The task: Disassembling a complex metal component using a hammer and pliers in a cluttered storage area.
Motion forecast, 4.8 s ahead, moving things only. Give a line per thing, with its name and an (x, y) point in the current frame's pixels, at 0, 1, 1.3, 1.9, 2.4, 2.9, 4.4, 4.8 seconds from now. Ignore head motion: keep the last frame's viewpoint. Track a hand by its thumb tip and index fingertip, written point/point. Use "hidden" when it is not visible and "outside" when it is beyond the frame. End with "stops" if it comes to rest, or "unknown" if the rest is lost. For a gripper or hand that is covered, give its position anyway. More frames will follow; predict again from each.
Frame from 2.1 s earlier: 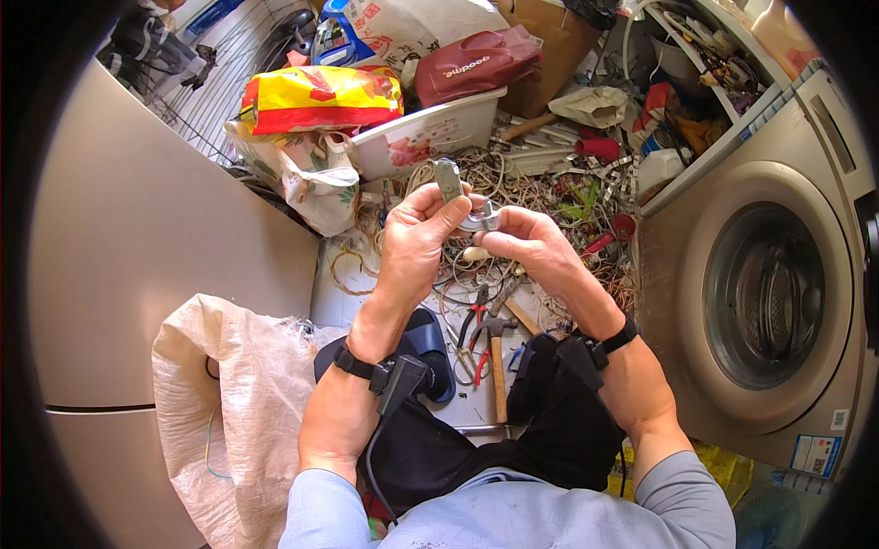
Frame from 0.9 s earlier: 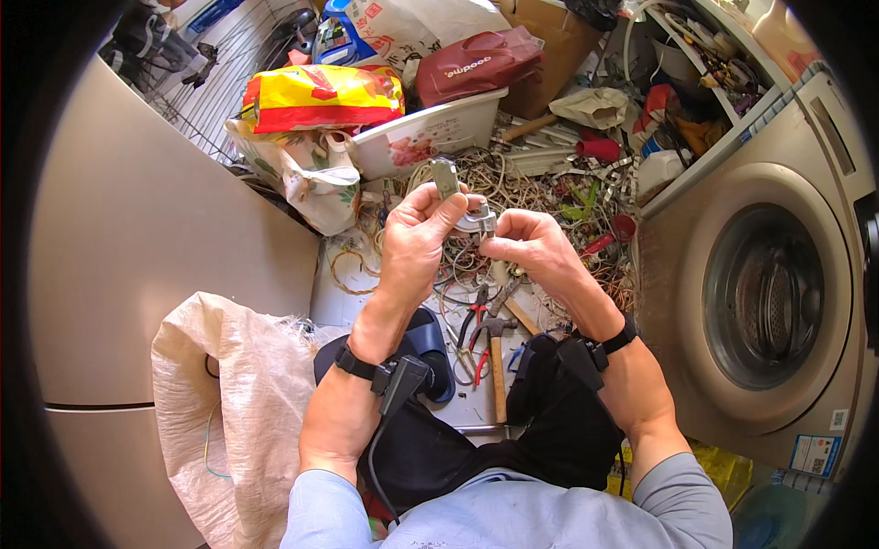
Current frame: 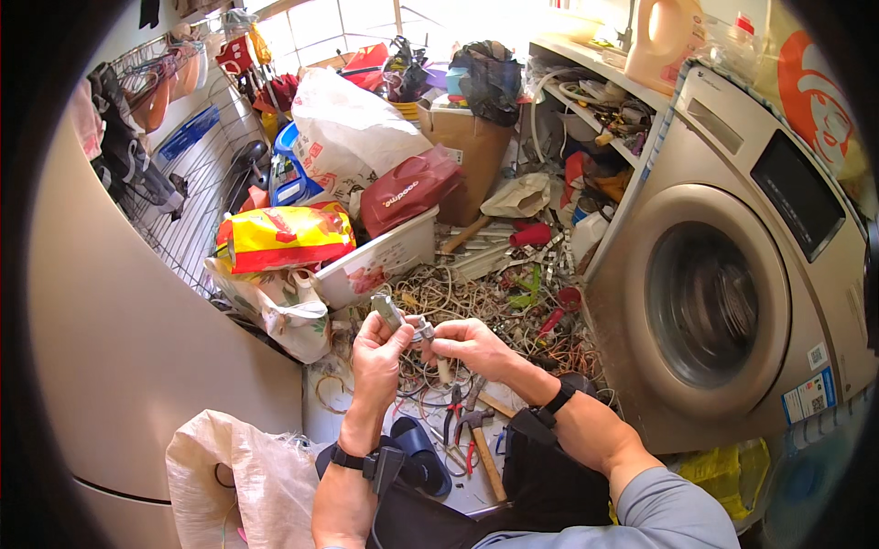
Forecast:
curved silver metal bracket: (398, 321) (429, 301) (440, 292) (419, 278) (418, 288) (423, 286) (412, 292) (408, 293)
threaded metal rod with beige handle: (441, 364) (470, 362) (473, 345) (447, 329) (441, 341) (455, 335) (450, 317) (446, 319)
left hand: (408, 323)/(405, 315) (436, 303)/(436, 297) (444, 294)/(444, 292) (422, 284)/(425, 280) (420, 284)/(425, 284) (425, 287)/(432, 285) (426, 294)/(428, 287) (421, 297)/(421, 287)
right hand: (430, 350)/(432, 352) (460, 337)/(455, 337) (464, 325)/(456, 330) (446, 310)/(439, 317) (442, 320)/(439, 320) (446, 322)/(438, 325) (445, 319)/(440, 331) (440, 326)/(434, 331)

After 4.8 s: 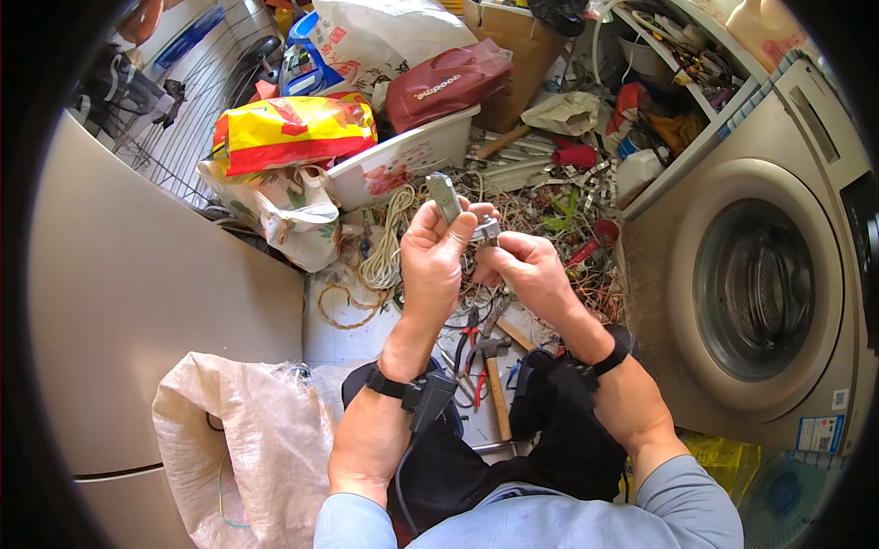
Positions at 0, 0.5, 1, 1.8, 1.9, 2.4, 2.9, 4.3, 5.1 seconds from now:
curved silver metal bracket: (453, 207) (452, 205) (451, 211) (460, 217) (458, 218) (447, 217) stops
threaded metal rod with beige handle: (494, 244) (503, 268) (499, 244) (507, 279) (505, 282) (514, 275) (507, 271) (492, 247) (490, 249)
left hand: (471, 215)/(471, 202) (463, 211)/(469, 200) (472, 216)/(468, 207) (463, 222)/(473, 214) (462, 228)/(477, 217) (462, 224)/(463, 211) (452, 218)/(453, 210) (463, 226)/(462, 217) (457, 224)/(460, 211)
right hand: (486, 252)/(476, 257) (502, 247)/(486, 269) (493, 246)/(487, 263) (513, 256)/(480, 282) (507, 260)/(483, 290) (512, 241)/(478, 263) (499, 247)/(479, 271) (495, 250)/(487, 267) (494, 258)/(485, 272)

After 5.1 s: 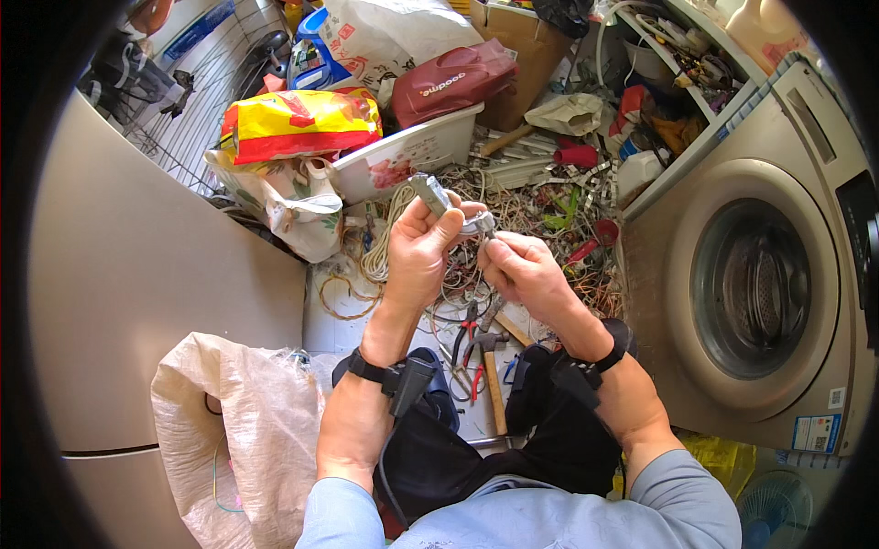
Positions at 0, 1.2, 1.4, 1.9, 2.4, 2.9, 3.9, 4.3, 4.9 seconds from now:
curved silver metal bracket: (442, 206) (479, 240) (476, 240) (480, 250) (493, 263) (501, 260) (491, 260) (509, 265) (486, 236)
threaded metal rod with beige handle: (489, 237) (516, 234) (513, 231) (511, 251) (520, 237) (529, 232) (516, 245) (527, 233) (522, 233)
left hand: (457, 211)/(461, 199) (467, 259)/(471, 228) (457, 250)/(459, 233) (468, 248)/(459, 246) (508, 276)/(496, 258) (512, 272)/(495, 280) (515, 273)/(499, 280) (526, 289)/(505, 283) (493, 240)/(484, 230)
right hand: (492, 246)/(483, 260) (524, 238)/(535, 232) (519, 236)/(532, 225) (514, 238)/(514, 247) (525, 227)/(524, 234) (536, 227)/(535, 232) (519, 243)/(519, 246) (527, 222)/(527, 232) (528, 227)/(525, 235)

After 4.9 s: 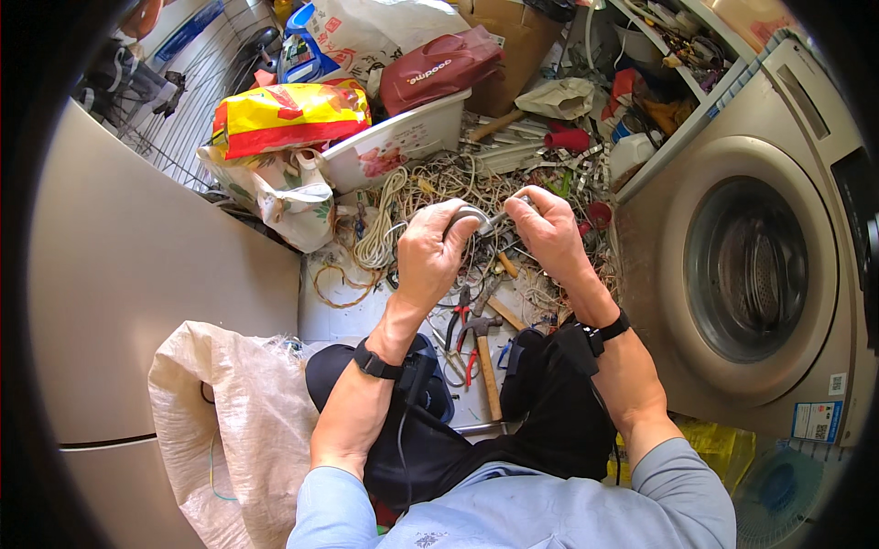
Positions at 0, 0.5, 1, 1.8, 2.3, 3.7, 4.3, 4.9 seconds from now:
curved silver metal bracket: (467, 215) (485, 243) (464, 219) (448, 236) (453, 254) (456, 250) (467, 272) (459, 263)
threaded metal rod with beige handle: (504, 213) (504, 208) (499, 215) (495, 212) (493, 225) stops
left hand: (474, 219)/(466, 210) (468, 229)/(482, 249) (460, 218)/(456, 222) (463, 239)/(455, 232) (456, 238)/(459, 257) (469, 251)/(461, 245) (459, 240)/(483, 269) (465, 255)/(463, 284)

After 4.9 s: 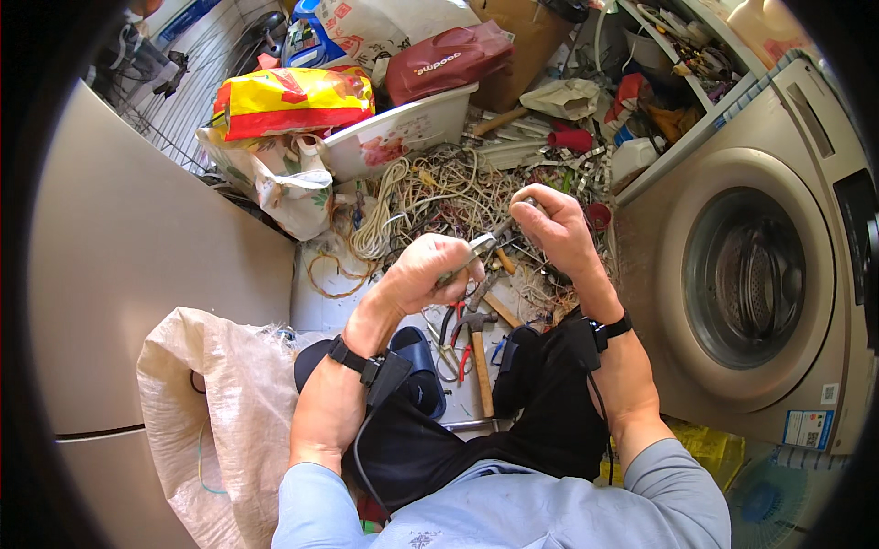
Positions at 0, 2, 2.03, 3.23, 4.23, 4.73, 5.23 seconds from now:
curved silver metal bracket: (467, 255) (484, 249) (483, 253) (470, 296) (359, 212) (371, 228) (383, 212)
threaded metal rod with beige handle: (507, 224) (501, 217) (502, 217) (500, 231) (517, 244) (525, 235) (502, 220)
left hand: (474, 248)/(470, 277) (491, 264)/(481, 259) (493, 268)/(482, 264) (476, 277)/(488, 340) (398, 216)/(399, 230) (413, 227)/(410, 234) (420, 212)/(420, 225)
right hand: (515, 203)/(512, 209) (513, 208)/(510, 215) (512, 210)/(509, 216) (512, 217)/(508, 219) (512, 246)/(521, 249) (518, 236)/(528, 238) (510, 210)/(498, 213)

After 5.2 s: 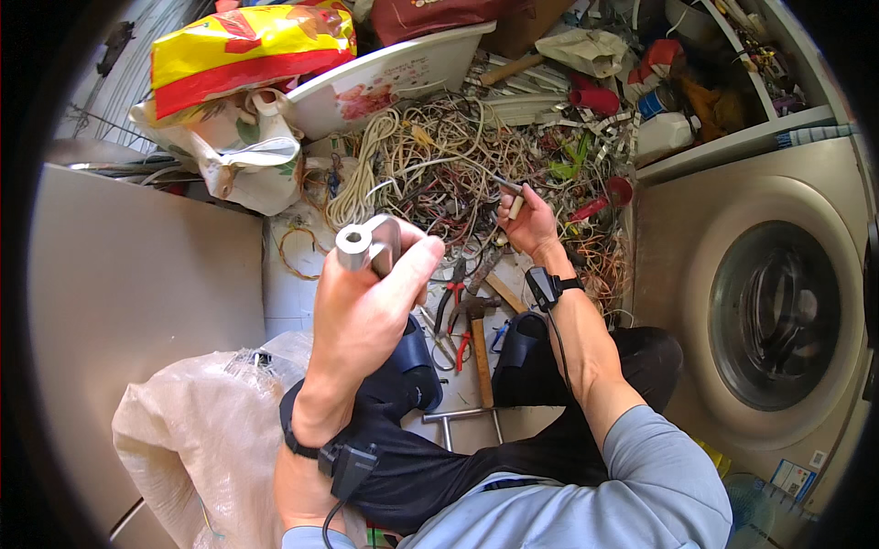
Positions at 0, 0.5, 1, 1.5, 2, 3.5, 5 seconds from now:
curved silver metal bracket: (372, 242) (392, 185) (341, 167) (401, 215) (399, 225) (394, 259) (562, 204)
threaded metal rod with beige handle: (514, 196) (466, 282) hidden hidden hidden (502, 217) hidden
left hand: (434, 244)/(431, 260) (445, 193)/(445, 224) (397, 172)/(397, 200) (467, 239)/(457, 249) (468, 244)/(457, 255) (458, 255)/(449, 254) (544, 259)/(555, 219)
right hand: (525, 184)/(509, 187) (464, 283)/(467, 297) (493, 161)/(496, 164) (560, 277)/(562, 271) (484, 267)/(480, 261) (511, 203)/(513, 208) (600, 199)/(580, 173)

